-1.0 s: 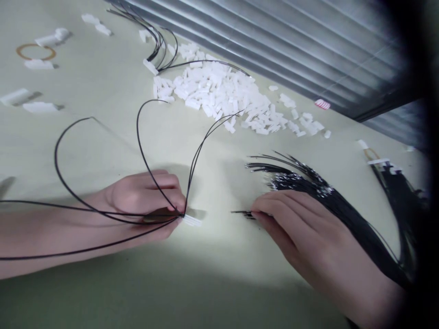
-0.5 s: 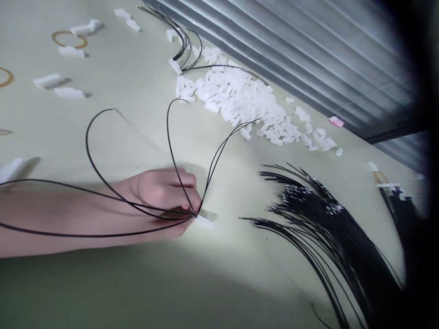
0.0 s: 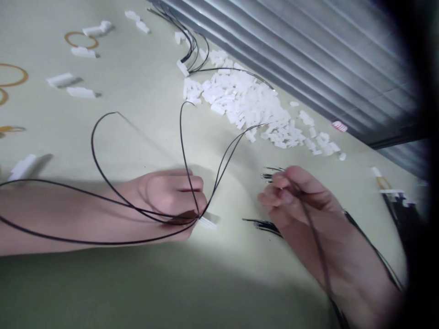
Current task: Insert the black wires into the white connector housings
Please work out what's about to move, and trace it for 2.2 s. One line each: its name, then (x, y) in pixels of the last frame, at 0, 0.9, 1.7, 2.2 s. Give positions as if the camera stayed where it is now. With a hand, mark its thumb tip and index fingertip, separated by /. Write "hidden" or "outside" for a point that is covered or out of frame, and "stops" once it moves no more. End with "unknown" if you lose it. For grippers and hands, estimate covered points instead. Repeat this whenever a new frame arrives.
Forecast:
single black wire: (318, 243) (275, 198) (289, 202) (316, 179)
right hand: (289, 193)/(282, 171) (229, 218)/(212, 218) (228, 225)/(222, 215) (232, 228)/(228, 217)

